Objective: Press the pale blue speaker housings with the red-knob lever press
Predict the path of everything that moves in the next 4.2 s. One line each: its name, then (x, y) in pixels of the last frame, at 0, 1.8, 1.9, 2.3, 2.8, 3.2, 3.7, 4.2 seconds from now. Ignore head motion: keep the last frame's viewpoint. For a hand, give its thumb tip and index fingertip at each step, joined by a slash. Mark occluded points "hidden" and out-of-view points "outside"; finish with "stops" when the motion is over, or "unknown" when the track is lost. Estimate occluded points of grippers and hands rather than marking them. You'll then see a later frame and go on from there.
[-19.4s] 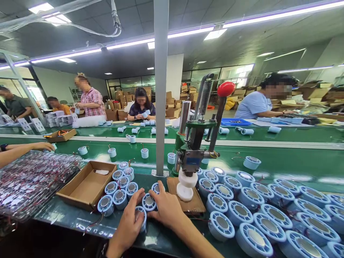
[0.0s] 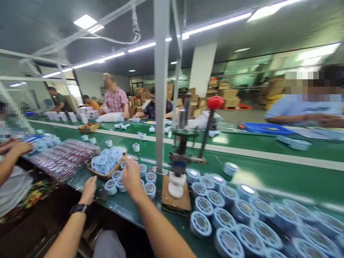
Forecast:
pale blue speaker housing: (225, 221) hidden (182, 233) (138, 204) (140, 183) stops
pale blue speaker housing: (229, 244) hidden outside (192, 255) (181, 245) (174, 238) (177, 233) (160, 225)
pale blue plastic ring: hidden hidden hidden (105, 155) (129, 216) (137, 207) (148, 211) (159, 213)
left hand: (100, 175)/(99, 176) (113, 156)/(113, 153) (113, 157)/(113, 154) (109, 152)/(110, 151) (129, 209)/(132, 208) (135, 200)/(139, 199) (143, 221)/(153, 200) (154, 219)/(153, 194)

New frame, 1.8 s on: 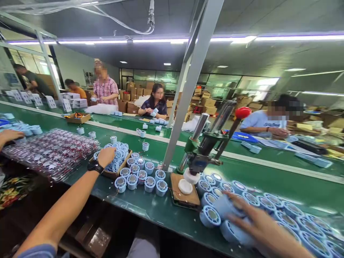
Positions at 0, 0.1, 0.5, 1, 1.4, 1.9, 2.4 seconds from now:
pale blue speaker housing: hidden (194, 223) (149, 200) (148, 179) stops
pale blue speaker housing: hidden (209, 245) (197, 239) (185, 232) (177, 227) (182, 223) (167, 217)
pale blue plastic ring: hidden hidden (114, 150) (140, 212) (147, 202) (159, 206) (174, 207)
left hand: (119, 152)/(118, 148) (119, 152)/(117, 149) (119, 148)/(118, 146) (139, 205)/(141, 204) (145, 196)/(148, 195) (156, 216)/(163, 195) (168, 213)/(167, 190)

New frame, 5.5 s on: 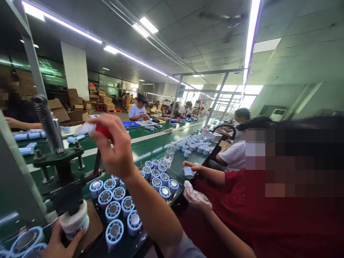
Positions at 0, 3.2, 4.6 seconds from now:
red-knob press lever: (103, 130) (102, 113) (102, 113)
right hand: (104, 129)/(90, 125) outside outside

